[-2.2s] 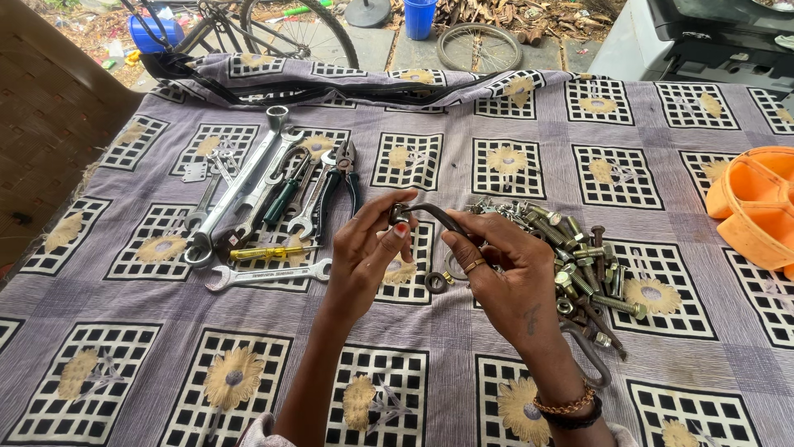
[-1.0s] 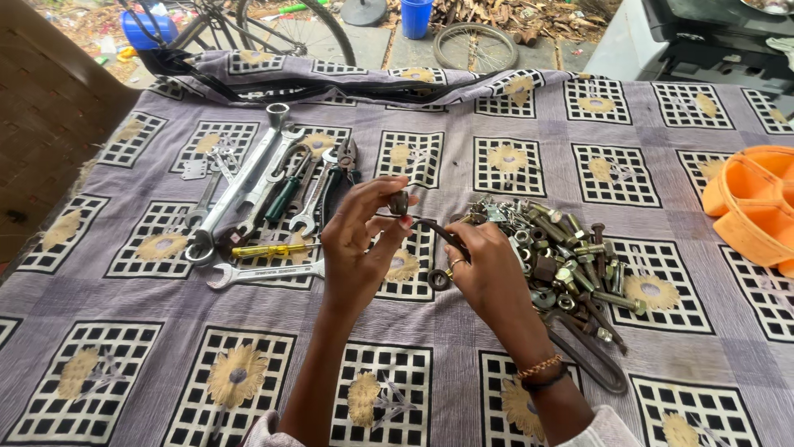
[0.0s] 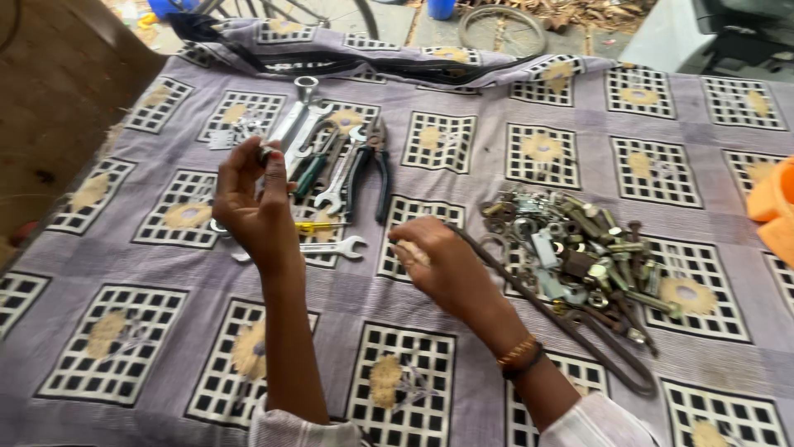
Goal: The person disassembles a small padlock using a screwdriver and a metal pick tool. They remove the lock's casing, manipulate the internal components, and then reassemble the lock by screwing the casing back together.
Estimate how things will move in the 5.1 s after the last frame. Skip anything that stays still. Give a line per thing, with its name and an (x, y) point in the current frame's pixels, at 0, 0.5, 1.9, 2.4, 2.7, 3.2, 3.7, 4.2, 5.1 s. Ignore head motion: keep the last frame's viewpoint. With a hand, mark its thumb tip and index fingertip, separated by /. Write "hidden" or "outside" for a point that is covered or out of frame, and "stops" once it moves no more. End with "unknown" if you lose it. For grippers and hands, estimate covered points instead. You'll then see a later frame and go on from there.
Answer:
small metal lock: (267, 154) (305, 164) (501, 309) stops
yellow screwdriver: (313, 227) hidden (640, 263) (639, 264) (637, 266) (628, 268) (620, 272) stops
left hand: (284, 156)/(266, 139) (311, 172)/(294, 156) (513, 330)/(520, 309) (513, 324)/(520, 308) (512, 319)/(517, 305) (514, 323)/(521, 258) (516, 322)/(524, 262) (517, 322)/(523, 273) (516, 322)/(519, 283)
right hand: (395, 254)/(392, 238) (318, 223)/(312, 219) (575, 300)/(576, 279) (574, 300)/(580, 280) (573, 301)/(580, 280) (573, 303)/(580, 278) (570, 310)/(578, 286) (569, 309)/(576, 285) (575, 311)/(583, 281)

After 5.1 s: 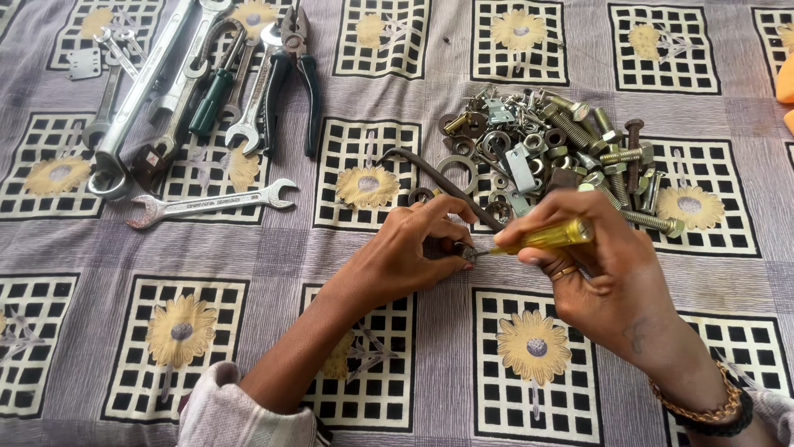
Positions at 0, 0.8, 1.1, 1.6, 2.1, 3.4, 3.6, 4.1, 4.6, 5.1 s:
yellow screwdriver: (541, 237) (531, 238) (535, 235) (533, 230) (543, 228) (546, 221) (546, 222) (537, 224) (534, 222) (545, 222)
left hand: (467, 262)/(471, 217) (465, 260)/(460, 219) (465, 261)/(460, 217) (463, 261)/(458, 222) (464, 263)/(460, 234) (469, 261)/(475, 243) stops
right hand: (526, 253)/(534, 218) (560, 230)/(545, 205) (553, 245)/(535, 200) (567, 224)/(563, 207) (548, 236)/(551, 199) (563, 222)/(569, 185) (563, 222)/(568, 186) (544, 245)/(542, 203) (551, 229)/(557, 197) (555, 220)/(569, 191)

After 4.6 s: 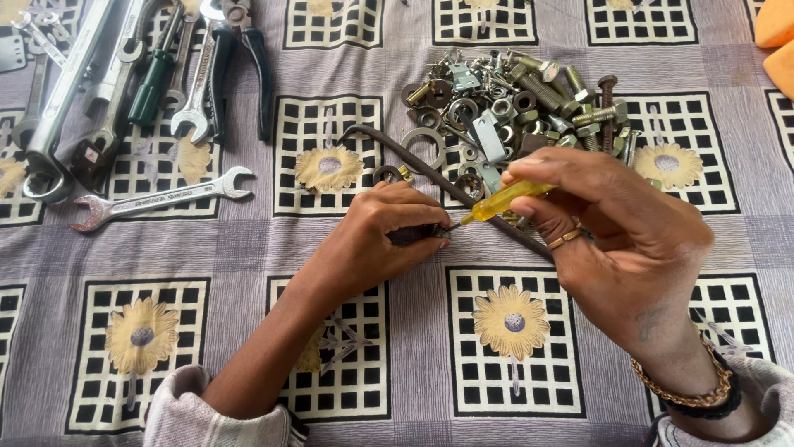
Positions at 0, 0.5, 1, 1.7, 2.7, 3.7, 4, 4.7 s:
yellow screwdriver: (502, 200) (514, 199) (509, 200) (519, 191) (518, 191) (502, 187) (510, 188) (501, 184)
right hand: (521, 206)/(525, 171) (525, 196)/(538, 163) (509, 209)/(517, 174) (547, 185)/(547, 150) (561, 190)/(549, 148) (510, 204)/(522, 161) (526, 189)/(543, 148) (521, 197)/(524, 154)

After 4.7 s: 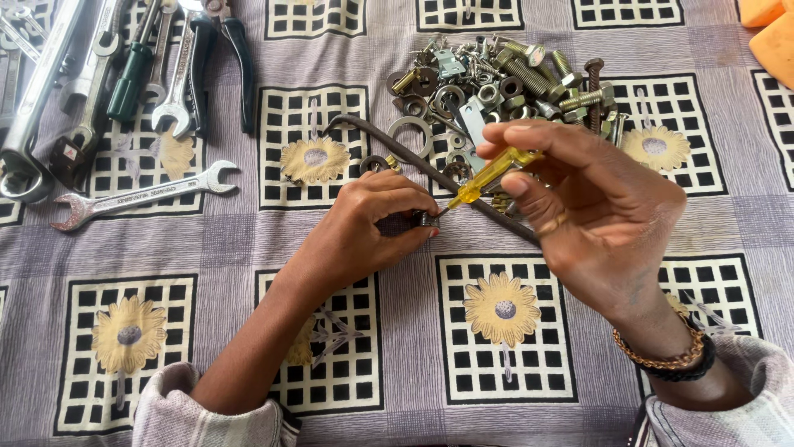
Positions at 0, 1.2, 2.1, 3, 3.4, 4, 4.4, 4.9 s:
yellow screwdriver: (490, 175) (495, 185) (499, 179) (493, 177) (495, 177) (492, 173) (495, 173) (521, 186)
right hand: (510, 188)/(513, 143) (497, 197)/(499, 154) (515, 182)/(518, 167) (511, 181)/(519, 144) (513, 183)/(527, 141) (520, 172)/(506, 147) (515, 178)/(511, 146) (518, 168)/(519, 148)

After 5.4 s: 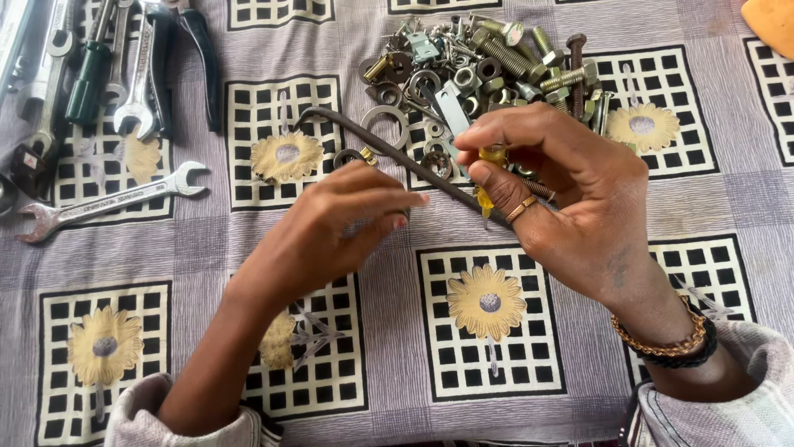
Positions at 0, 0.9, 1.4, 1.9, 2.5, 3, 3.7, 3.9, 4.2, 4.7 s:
small metal lock: (397, 215) (380, 196) (401, 217) (399, 214) (385, 205) (360, 182) (335, 239) (340, 228) (376, 230) (384, 225)
yellow screwdriver: (488, 180) (485, 202) hidden hidden (418, 269) stops
tiny silver screw: hidden hidden hidden hidden (414, 196) (395, 196) (371, 195) stops
left hand: (402, 221)/(420, 208) (388, 210)/(392, 190) (395, 220)/(398, 165) (389, 211)/(391, 171) (374, 201)/(387, 170) (351, 190)/(363, 169) (335, 251)/(347, 232) (332, 242)/(346, 219) (358, 242)/(371, 217) (368, 234)/(380, 199)
right hand: (476, 172)/(470, 144) (456, 206)/(440, 178) (413, 245)/(394, 198) (415, 240)/(398, 200) (426, 230)/(418, 214) (426, 240)/(412, 213) (407, 242)/(402, 208) (403, 248)/(401, 213) (395, 268)/(383, 221) (408, 244)/(397, 217)

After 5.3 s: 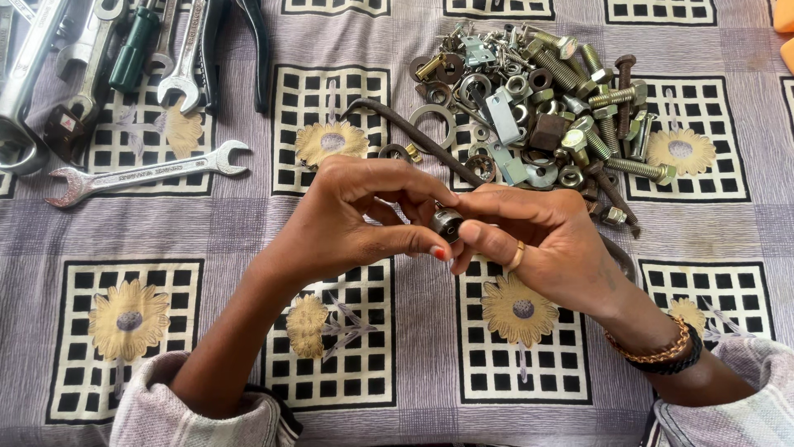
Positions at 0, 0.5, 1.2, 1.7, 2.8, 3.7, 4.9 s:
small metal lock: (448, 225) (396, 148) (328, 89) (382, 140) (402, 193) (400, 191) (381, 163)
left hand: (439, 243)/(449, 202) (404, 163)/(405, 144) (337, 109)/(328, 69) (372, 153)/(386, 123) (387, 209)/(409, 175) (386, 197)/(405, 177) (358, 179)/(380, 143)
right hand: (472, 231)/(445, 211) (485, 197)/(483, 192) (442, 223)/(451, 211) (439, 237)/(465, 231) (453, 240)/(443, 222) (454, 242)/(443, 227) (402, 209)/(404, 190)

